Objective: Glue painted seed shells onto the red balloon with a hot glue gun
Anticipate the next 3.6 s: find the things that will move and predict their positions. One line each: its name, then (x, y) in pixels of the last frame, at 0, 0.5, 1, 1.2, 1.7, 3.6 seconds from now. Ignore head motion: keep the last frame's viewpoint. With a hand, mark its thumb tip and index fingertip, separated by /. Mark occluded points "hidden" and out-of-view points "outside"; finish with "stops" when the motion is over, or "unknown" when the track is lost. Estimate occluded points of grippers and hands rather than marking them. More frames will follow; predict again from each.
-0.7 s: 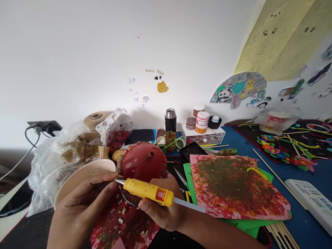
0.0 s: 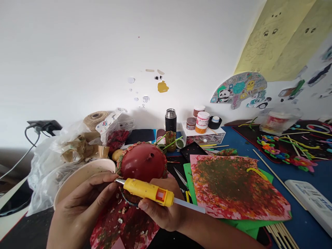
yellow hot glue gun: (148, 192) (148, 192) (148, 192) (148, 192) (148, 191) (134, 220)
right hand: (136, 211)/(142, 206) (134, 209)/(140, 205) (137, 209)/(143, 205) (138, 206)/(142, 204) (132, 206)/(142, 203) (109, 248)/(137, 219)

